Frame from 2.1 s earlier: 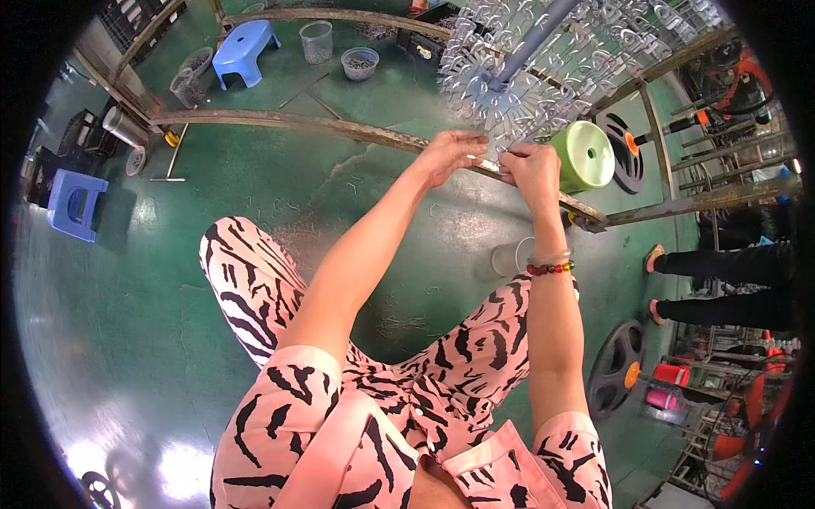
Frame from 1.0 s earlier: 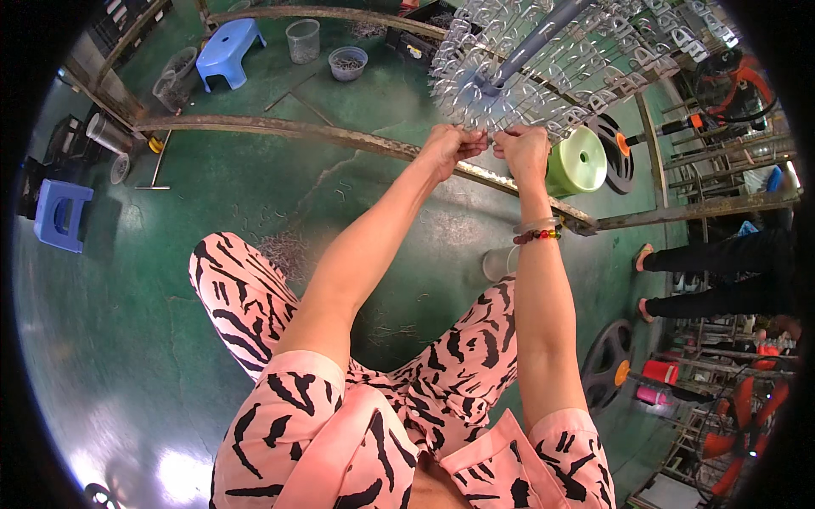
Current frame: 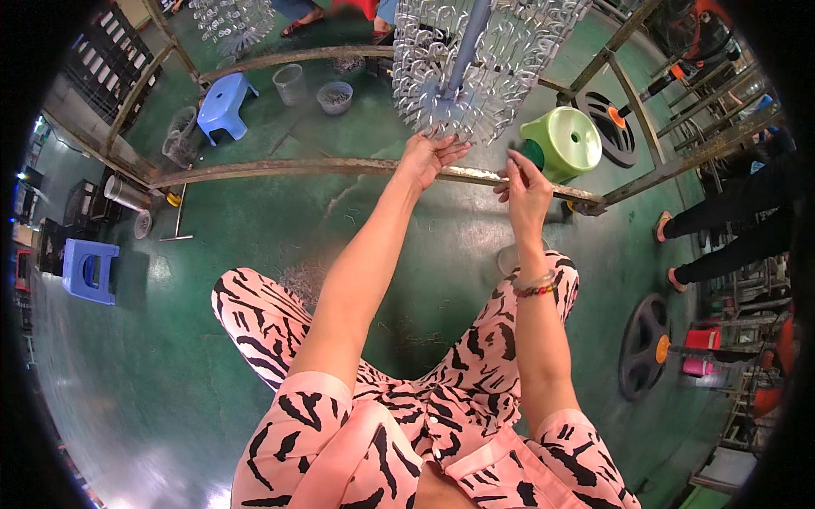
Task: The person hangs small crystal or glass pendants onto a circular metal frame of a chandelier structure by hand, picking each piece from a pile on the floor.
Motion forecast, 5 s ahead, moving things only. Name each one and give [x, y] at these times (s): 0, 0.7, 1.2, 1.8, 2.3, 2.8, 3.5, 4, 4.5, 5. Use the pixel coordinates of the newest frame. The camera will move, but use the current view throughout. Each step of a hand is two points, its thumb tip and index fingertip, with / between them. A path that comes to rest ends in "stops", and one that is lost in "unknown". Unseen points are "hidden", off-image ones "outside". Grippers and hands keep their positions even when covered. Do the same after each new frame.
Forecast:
round hanging rack of silver pieces: [465, 61] [466, 64] [466, 68] [460, 91] [466, 108] stops
left hand: [450, 136]/[450, 131] [445, 135]/[446, 128] [453, 131]/[453, 124] [448, 160]/[445, 149] [260, 250]/[258, 247] [321, 277]/[296, 269] [291, 301]/[273, 286] [324, 285]/[322, 284] [327, 292]/[323, 295] [320, 280]/[313, 278]
right hand: [510, 161]/[507, 153] [480, 145]/[481, 140] [481, 130]/[483, 131] [497, 140]/[497, 138] [523, 149]/[523, 145] [519, 144]/[520, 141] [527, 150]/[532, 149] [533, 154]/[537, 154] [527, 149]/[531, 148] [530, 148]/[535, 148]

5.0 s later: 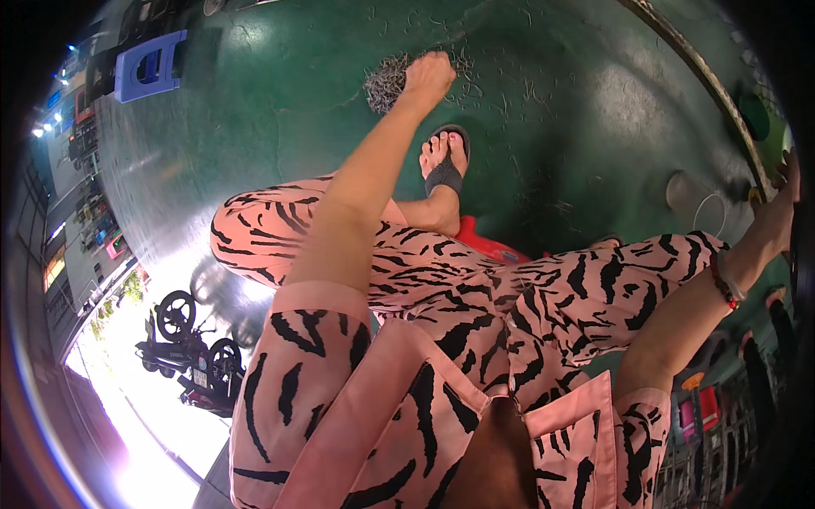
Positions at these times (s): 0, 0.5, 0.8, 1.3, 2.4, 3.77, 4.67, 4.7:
small silver ring pendant: hidden hidden hidden hidden [766, 162] [741, 98] hidden hidden
left hand: [449, 72]/[441, 67] [430, 54]/[433, 45] [457, 11]/[458, 5] [546, 109]/[541, 105] [749, 151]/[746, 151] [719, 67]/[715, 52] [743, 66]/[744, 67] [743, 64]/[743, 66]

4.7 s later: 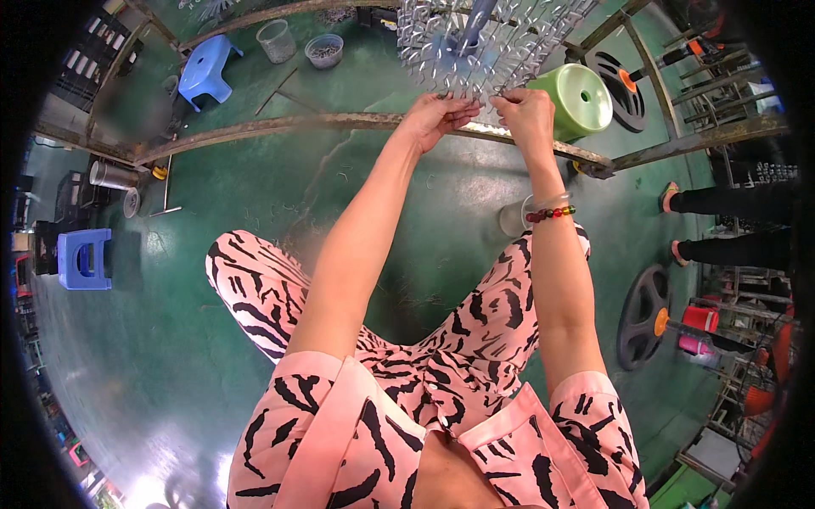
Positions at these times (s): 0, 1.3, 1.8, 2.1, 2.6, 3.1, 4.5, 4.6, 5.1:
round hanging rack of silver pieces: [474, 38] [533, 2] stops
small silver ring pendant: hidden [488, 135] [498, 132] [506, 137] [501, 151] [496, 162] [517, 163] stops
left hand: [466, 101]/[469, 100] [486, 137]/[480, 125] [485, 146]/[485, 138] [479, 146]/[476, 138] [494, 156]/[492, 147] [406, 254]/[405, 254] [510, 163]/[508, 153] [510, 167]/[507, 156] [512, 167]/[508, 161]
right hand: [495, 98]/[502, 100] [486, 141]/[491, 138] [507, 133]/[508, 129] [514, 139]/[513, 136] [492, 163]/[491, 154] [502, 172]/[505, 166] [515, 171]/[518, 165] [513, 172]/[516, 164] [520, 172]/[521, 168]

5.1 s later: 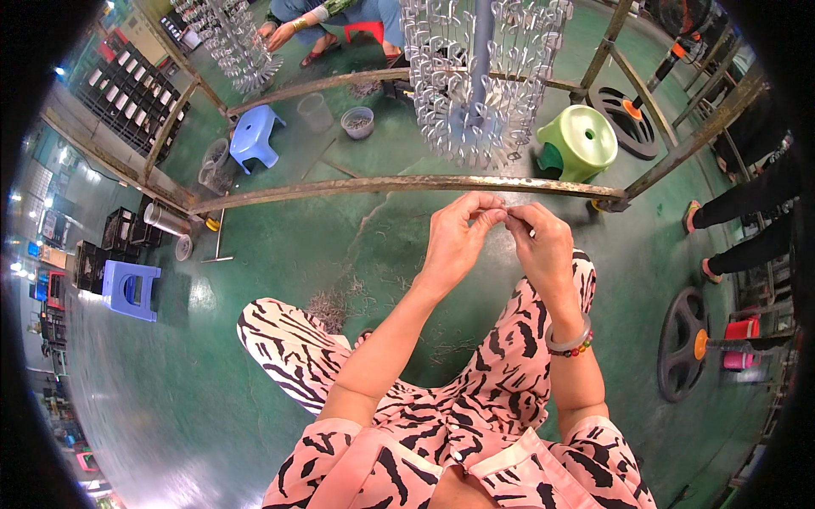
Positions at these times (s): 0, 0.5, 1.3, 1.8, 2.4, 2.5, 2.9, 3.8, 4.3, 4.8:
round hanging rack of silver pieces: [481, 76] [481, 76] [481, 76] [481, 76] [481, 76] [481, 76] [481, 76] [452, 84] [451, 78] [451, 75]
small silver ring pendant: [507, 210] [513, 154] [499, 167] [504, 178] [506, 186] hidden hidden hidden hidden hidden
left hand: [500, 213]/[497, 208] [500, 192]/[499, 190] [498, 181]/[492, 179] [501, 189]/[500, 187] [497, 211]/[498, 206] [495, 210]/[496, 205] [489, 209]/[489, 203] [469, 178]/[472, 166] [472, 159]/[477, 162] [470, 160]/[475, 161]
right hand: [509, 217]/[511, 213] [513, 155]/[520, 149] [506, 172]/[508, 168] [512, 180]/[516, 175] [511, 190]/[517, 184] [507, 197]/[514, 191] [502, 192]/[506, 191] [497, 160]/[502, 165] [499, 149]/[507, 149] [493, 149]/[501, 150]

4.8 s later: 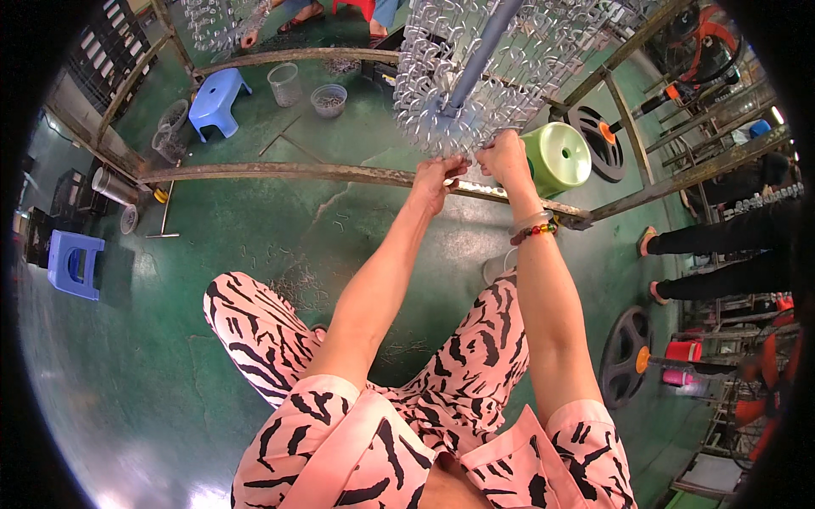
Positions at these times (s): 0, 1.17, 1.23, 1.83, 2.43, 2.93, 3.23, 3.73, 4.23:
round hanging rack of silver pieces: [474, 73] [471, 79] [472, 80] [461, 92] [430, 104] [476, 138] stops
left hand: [458, 157]/[461, 159] [444, 158]/[446, 157] [445, 158]/[447, 156] [439, 157]/[443, 155] [433, 153]/[437, 154] [402, 223]/[405, 220] [315, 259]/[313, 256] [349, 280]/[347, 276] [371, 305]/[371, 300]
right hand: [482, 150]/[489, 153] [502, 179]/[504, 168] [504, 173]/[506, 161] [478, 162]/[481, 159] [468, 151]/[469, 152] [485, 156]/[485, 156] [495, 162]/[497, 162] [497, 163]/[499, 163] [495, 158]/[494, 157]

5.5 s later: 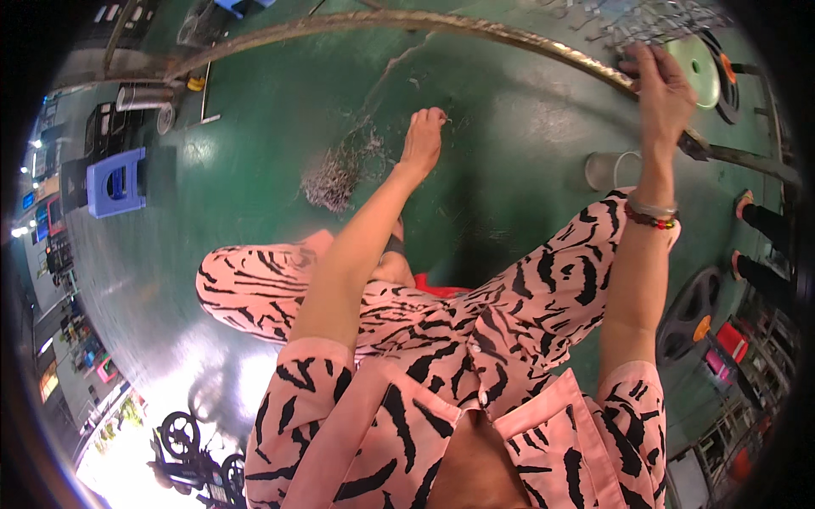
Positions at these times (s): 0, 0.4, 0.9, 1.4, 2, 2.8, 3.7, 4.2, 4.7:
round hanging rack of silver pieces: [637, 15] [637, 15] [637, 15] [637, 15] [637, 15] hidden outside hidden hidden
small silver ring pendant: hidden [638, 46] [630, 80] [625, 99] [621, 81] [614, 37] [609, 31] hidden hidden
left hand: [438, 127]/[442, 118] [458, 117]/[457, 115] [618, 78]/[618, 78] [611, 104]/[613, 98] [603, 87]/[606, 81] [587, 30]/[586, 27] [578, 27]/[581, 26] [581, 30]/[584, 32] [565, 23]/[569, 26]
right hand: [642, 46]/[637, 43] [643, 53]/[644, 53] [634, 88]/[634, 85] [635, 108]/[638, 99] [630, 90]/[625, 86] [617, 37]/[621, 39] [612, 30]/[616, 35] [612, 45]/[614, 38] [651, 59]/[654, 41]

